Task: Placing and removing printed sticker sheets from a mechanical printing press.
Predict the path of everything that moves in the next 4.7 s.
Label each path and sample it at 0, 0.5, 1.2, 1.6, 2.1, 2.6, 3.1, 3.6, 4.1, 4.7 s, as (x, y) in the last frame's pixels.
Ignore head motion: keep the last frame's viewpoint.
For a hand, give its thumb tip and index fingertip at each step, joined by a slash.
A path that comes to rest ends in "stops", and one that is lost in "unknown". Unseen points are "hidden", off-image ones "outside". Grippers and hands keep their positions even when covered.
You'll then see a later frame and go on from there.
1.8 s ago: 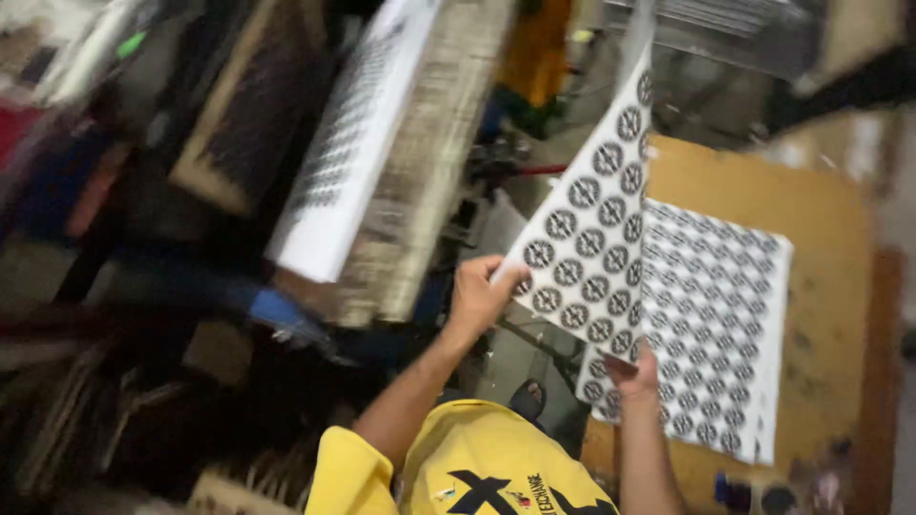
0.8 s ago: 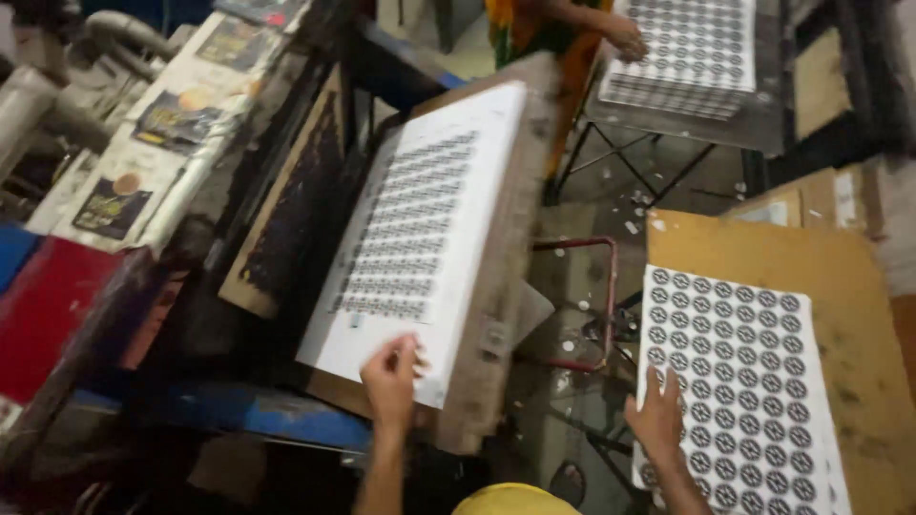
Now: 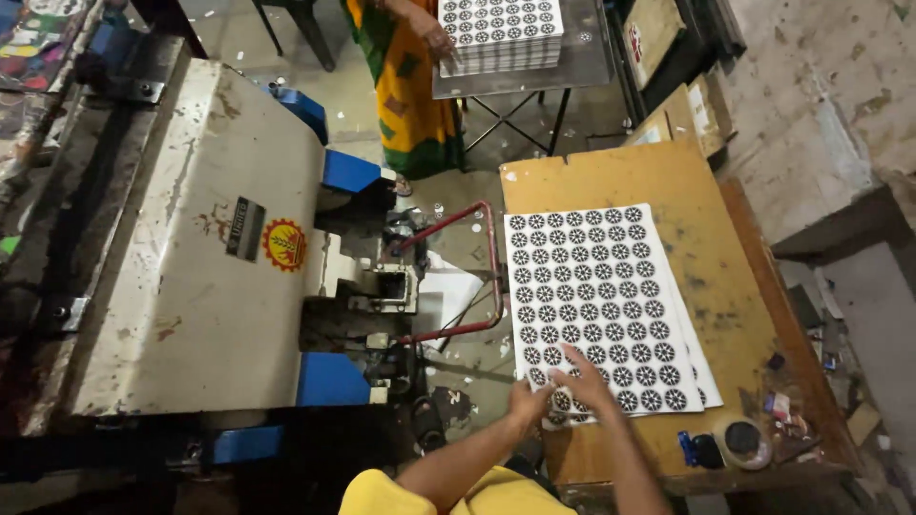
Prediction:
printed sticker sheet: (595, 312) (548, 285) (346, 228) (495, 10) stops
printed sticker sheet: hidden (615, 299) (615, 299) (615, 299) (615, 299) (594, 303) (516, 282) (374, 221) outside outside
left hand: (556, 390)/(550, 388) (495, 330)/(495, 308) (246, 308)/(246, 312) (220, 325)/(227, 331) (514, 395)/(517, 398) (551, 377)/(555, 372) (446, 313)/(451, 308) (269, 294)/(269, 299) (230, 319)/(232, 317) (529, 392)/(528, 389)
right hand: (550, 371)/(561, 344) (586, 419)/(590, 382) (370, 282)/(372, 260) (420, 295)/(414, 281) (529, 395)/(545, 352) (582, 367)/(597, 350) (556, 354)/(554, 338) (388, 259)/(388, 245) (471, 303)/(468, 287) (533, 378)/(544, 342)

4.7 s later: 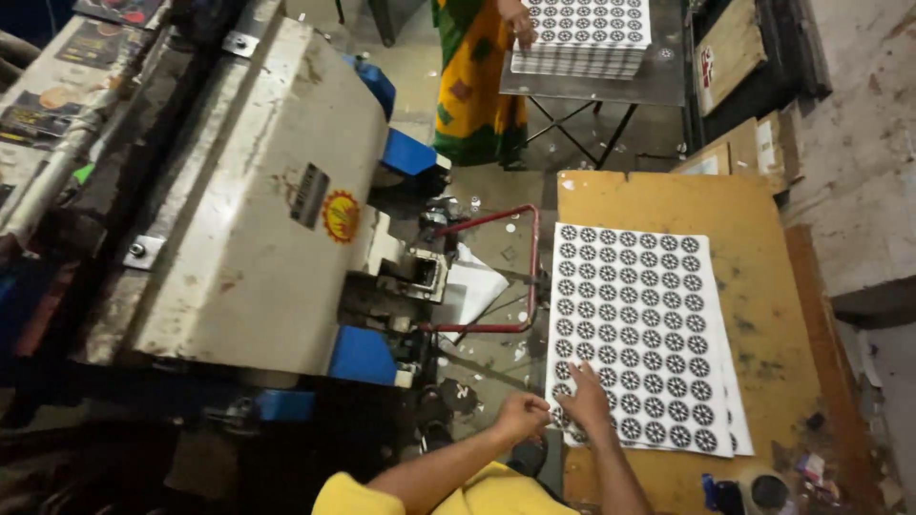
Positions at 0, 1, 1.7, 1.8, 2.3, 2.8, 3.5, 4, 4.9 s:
printed sticker sheet: (638, 336) (456, 225) (352, 202) (569, 15) stops
printed sticker sheet: hidden (631, 316) (631, 316) (631, 316) (631, 316) (632, 323) (446, 210) (377, 197) hidden
left hand: (553, 410)/(551, 406) (382, 297)/(390, 302) (270, 280)/(263, 289) (261, 283)/(263, 289) (524, 410)/(525, 407) (593, 389)/(599, 382) (363, 289)/(373, 290) (293, 265)/(292, 267) (556, 413)/(560, 413)
right hand: (556, 395)/(572, 361) (545, 302)/(535, 287) (421, 263)/(419, 244) (461, 284)/(457, 267) (548, 403)/(565, 360) (629, 393)/(652, 368) (529, 286)/(523, 268) (415, 257)/(418, 236) (562, 388)/(581, 352)

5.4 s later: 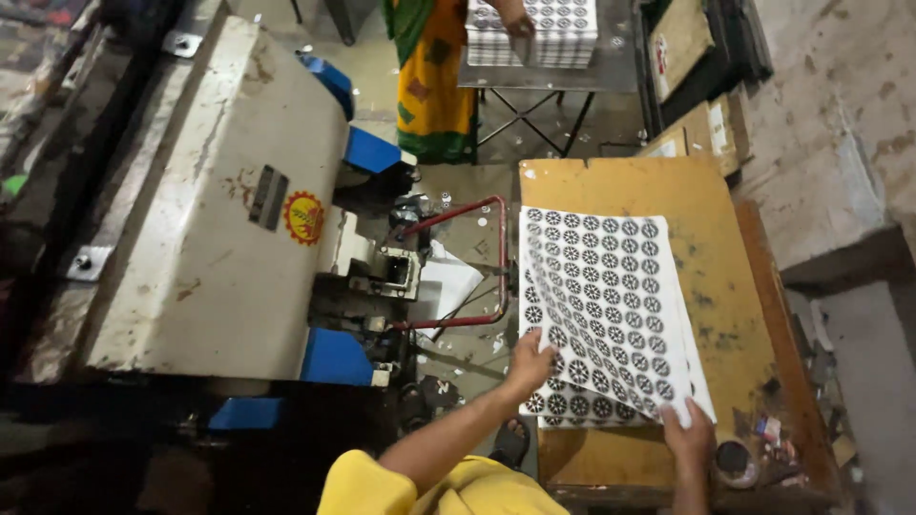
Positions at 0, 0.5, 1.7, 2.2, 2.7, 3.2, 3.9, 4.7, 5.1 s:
printed sticker sheet: (604, 315) (429, 214) hidden hidden hidden (513, 5) stops
printed sticker sheet: (572, 406) (572, 406) (572, 406) (598, 315) (541, 271) (333, 161) (527, 2) stops
printed sticker sheet: hidden hidden hidden hidden (588, 301) (588, 301) (588, 301) (595, 313) (571, 290)
left hand: (556, 346)/(555, 337) (333, 286)/(345, 290) (450, 352)/(457, 347) (546, 386)/(544, 388) (511, 321)/(517, 306) (291, 266)/(297, 273) (230, 297)/(239, 299) (550, 379)/(546, 384) (528, 326)/(531, 316)
right hand: (662, 405)/(685, 393) (496, 283)/(488, 273) (513, 383)/(538, 344) (541, 373)/(563, 344) (592, 386)/(582, 381) (432, 247)/(431, 227) (460, 306)/(461, 294) (535, 369)/(558, 336) (634, 397)/(629, 396)

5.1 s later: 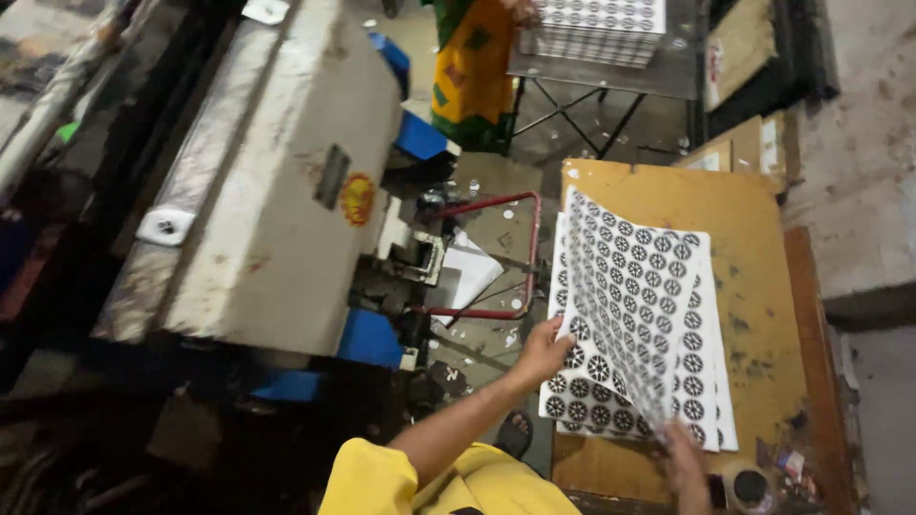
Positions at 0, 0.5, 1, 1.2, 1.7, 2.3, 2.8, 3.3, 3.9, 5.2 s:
printed sticker sheet: (624, 308) (401, 152) (302, 157) (265, 156) stops
printed sticker sheet: (601, 405) (601, 405) (601, 405) (601, 405) (601, 405) (636, 316) (448, 201) (347, 161) (289, 162) (289, 162)
printed sticker sheet: hidden hidden hidden hidden hidden (630, 304) (630, 304) (630, 304) (630, 304) (512, 245)
left hand: (574, 339)/(577, 329) (356, 247)/(350, 249) (289, 235)/(272, 242) (277, 253)/(282, 263) (537, 403)/(534, 402) (589, 359)/(593, 353) (404, 266)/(411, 271) (311, 230)/(308, 239) (437, 320)/(445, 318) (453, 281)/(456, 282)
right hand: (664, 422)/(658, 419) (520, 253)/(521, 236) (422, 239)/(420, 223) (498, 277)/(493, 258) (549, 384)/(578, 350) (669, 403)/(698, 396) (546, 299)/(542, 276) (435, 227)/(438, 213) (555, 370)/(590, 339) (575, 344)/(570, 329)

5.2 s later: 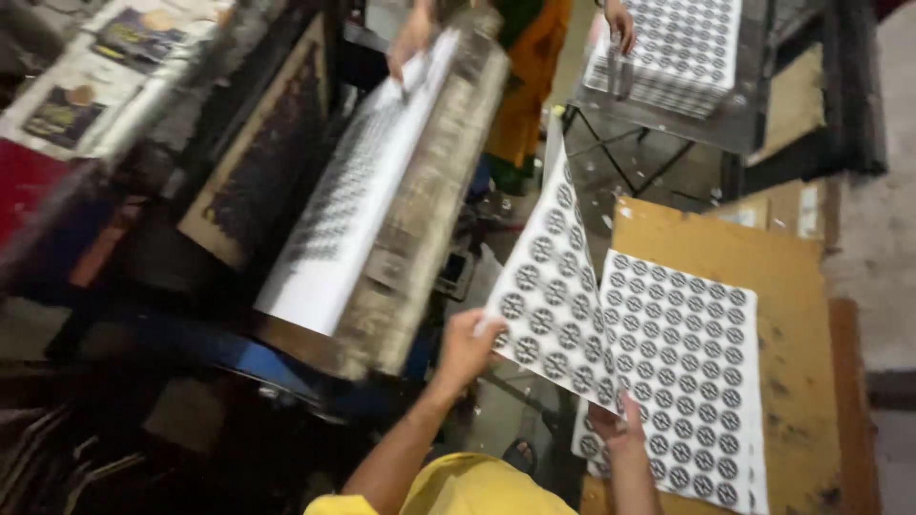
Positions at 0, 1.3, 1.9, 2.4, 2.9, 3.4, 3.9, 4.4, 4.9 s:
printed sticker sheet: (555, 286) hidden hidden hidden (660, 60) stops
printed sticker sheet: (680, 379) (680, 379) (693, 359) (597, 326) (447, 219) (661, 55) stops
printed sticker sheet: hidden hidden hidden (679, 384) (679, 384) (679, 384) (679, 384) (672, 372) (568, 289)
left hand: (501, 323)/(503, 324) (570, 402)/(570, 389) (611, 421)/(615, 419) (563, 351)/(566, 351) (361, 261)/(355, 264) (335, 284)/(333, 284) (583, 454)/(582, 450) (627, 424)/(630, 423) (519, 340)/(516, 339)
right hand: (611, 395)/(604, 377) (595, 413)/(629, 386) (662, 422)/(686, 408) (642, 411)/(630, 392) (498, 286)/(507, 267) (552, 328)/(548, 303) (586, 443)/(611, 406) (693, 463)/(720, 454) (630, 385)/(617, 379)

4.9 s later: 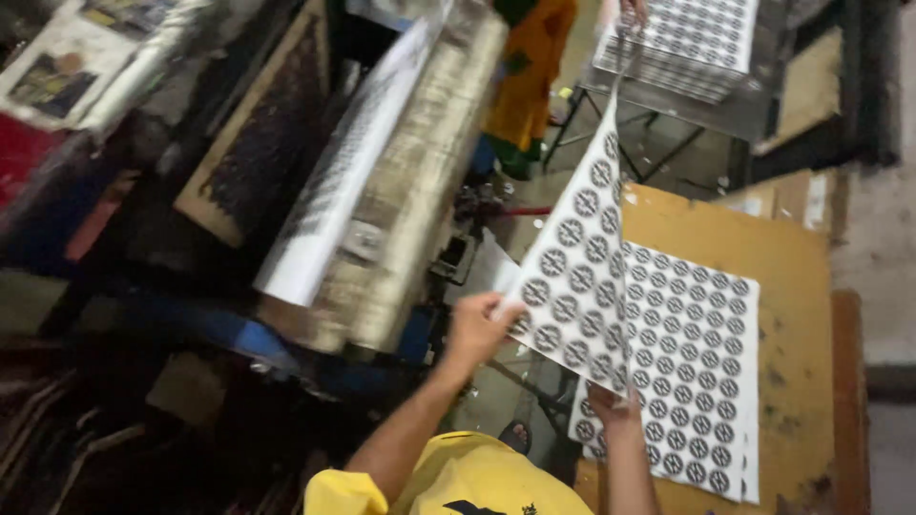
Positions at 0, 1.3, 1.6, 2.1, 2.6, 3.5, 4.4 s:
printed sticker sheet: (575, 265) hidden hidden hidden (692, 39) stops
printed sticker sheet: (684, 365) (684, 365) (684, 365) (685, 371) (500, 192) (379, 160) hidden
printed sticker sheet: hidden hidden hidden (661, 344) (661, 344) (661, 344) (693, 365)
left hand: (521, 307)/(518, 307) (586, 417)/(590, 404) (583, 430)/(581, 416) (626, 387)/(631, 380) (426, 253)/(436, 262) (388, 279)/(404, 282) (621, 405)/(620, 411)
right hand: (627, 367)/(615, 360) (575, 415)/(622, 385) (585, 410)/(609, 381) (701, 474)/(718, 471) (589, 297)/(582, 277) (570, 358)/(593, 332) (681, 446)/(709, 439)

